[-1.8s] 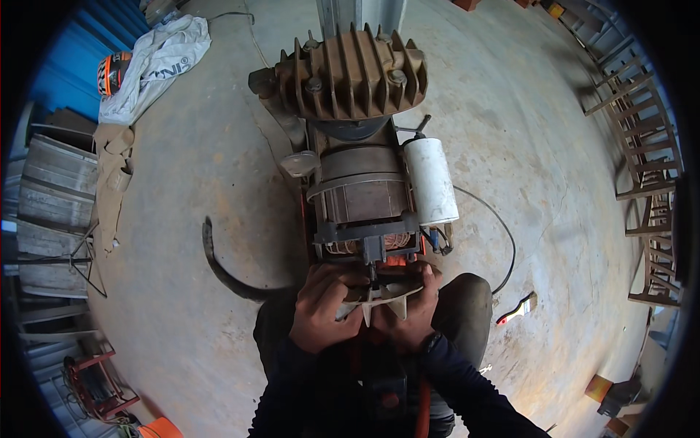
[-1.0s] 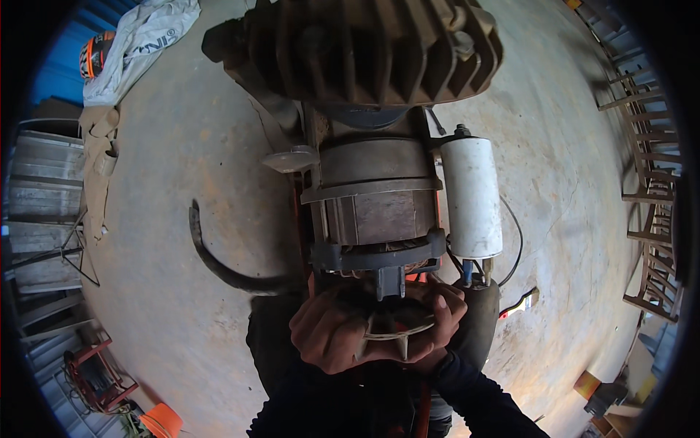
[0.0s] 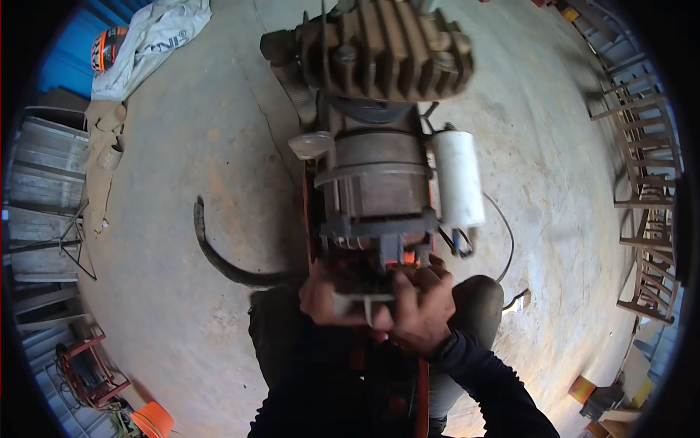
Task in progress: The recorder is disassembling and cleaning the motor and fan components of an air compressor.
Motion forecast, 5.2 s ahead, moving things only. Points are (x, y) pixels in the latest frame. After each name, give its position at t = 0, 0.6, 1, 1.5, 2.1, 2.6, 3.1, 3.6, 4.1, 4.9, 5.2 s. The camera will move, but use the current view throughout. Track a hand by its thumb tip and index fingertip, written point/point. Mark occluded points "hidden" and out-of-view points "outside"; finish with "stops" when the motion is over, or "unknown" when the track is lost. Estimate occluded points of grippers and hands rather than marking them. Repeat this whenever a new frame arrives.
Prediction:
round plastic cooling fan: (366, 302) (396, 265) (391, 287) (393, 295) (398, 260) (387, 254) (389, 261) (369, 270) (395, 278) (397, 295) (391, 302)
left hand: (392, 293)/(349, 273) (408, 269)/(362, 261) (405, 292)/(355, 256) (393, 302)/(337, 265) (363, 267)/(339, 254) (379, 273)/(361, 246) (374, 268)/(366, 249) (372, 268)/(364, 246) (413, 293)/(400, 275) (402, 299)/(366, 285) (414, 313)/(346, 313)
right hand: (384, 297)/(398, 271) (380, 275)/(429, 238) (382, 281)/(429, 251) (392, 302)/(442, 261) (405, 272)/(460, 239) (387, 266)/(426, 232) (426, 276)/(443, 250) (418, 277)/(422, 253) (431, 257)/(431, 238) (412, 284)/(416, 275) (404, 302)/(413, 288)

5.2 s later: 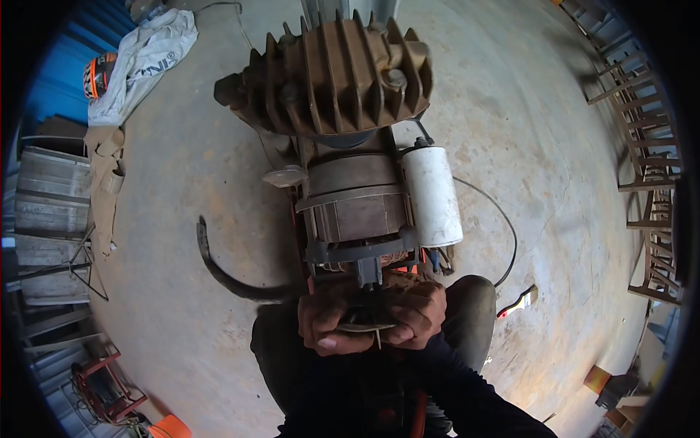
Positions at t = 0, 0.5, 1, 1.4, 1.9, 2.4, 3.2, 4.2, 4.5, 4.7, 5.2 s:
round plastic cooling fan: (369, 324) (369, 318) (363, 319) (365, 305) (367, 291) (369, 305) (375, 311) (377, 314) (376, 312) (379, 311) (381, 317)
left hand: (393, 333)/(319, 341) (402, 325)/(321, 325) (400, 331)/(302, 329) (290, 356)/(271, 319) (286, 295)/(312, 270) (319, 289)/(312, 276) (361, 292)/(309, 304) (357, 310)/(307, 283) (369, 317)/(305, 287) (376, 311)/(314, 288) (378, 299)/(318, 295)
right hand: (385, 321)/(394, 306) (390, 310)/(394, 302) (388, 318)/(396, 312) (328, 288)/(348, 292) (387, 286)/(398, 271) (407, 286)/(403, 274) (420, 296)/(411, 278) (419, 298)/(413, 285) (425, 292)/(411, 282) (421, 288)/(410, 280) (418, 291)/(408, 285)

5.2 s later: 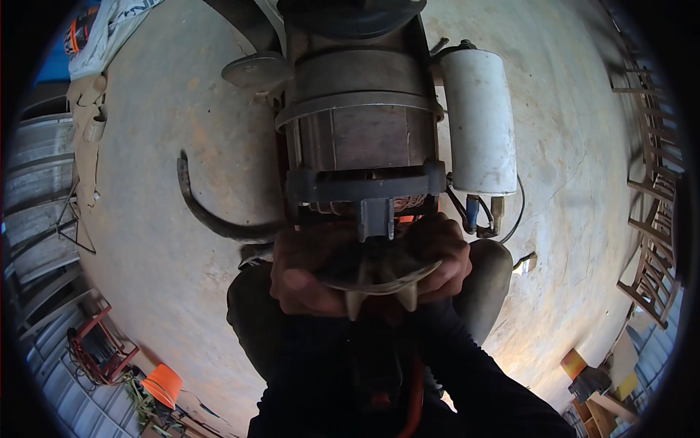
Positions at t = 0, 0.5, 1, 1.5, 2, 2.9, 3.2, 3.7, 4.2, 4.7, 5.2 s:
round plastic cooling fan: (378, 283) (376, 280) (362, 225) (369, 217) (381, 230) (360, 224) (376, 333) outside outside (351, 429) (378, 423)
small dark sandpaper piece: hidden hidden hidden hidden hidden hidden (385, 321) outside (528, 402) (482, 252) (457, 272)
left hand: (376, 260)/(294, 252) (356, 267)/(283, 267) (289, 222)/(282, 202) (273, 208)/(289, 191) (345, 257)/(351, 219) (347, 240)/(328, 216) (323, 332)/(326, 352) outside outside outside outside
right hand: (428, 251)/(414, 239) (436, 257)/(414, 237) (410, 219)/(409, 211) (365, 245)/(416, 195) (368, 240)/(435, 194) (373, 236)/(411, 204) (413, 322)/(446, 323) outside (521, 414)/(535, 394) (477, 256)/(477, 255) (452, 286)/(453, 279)

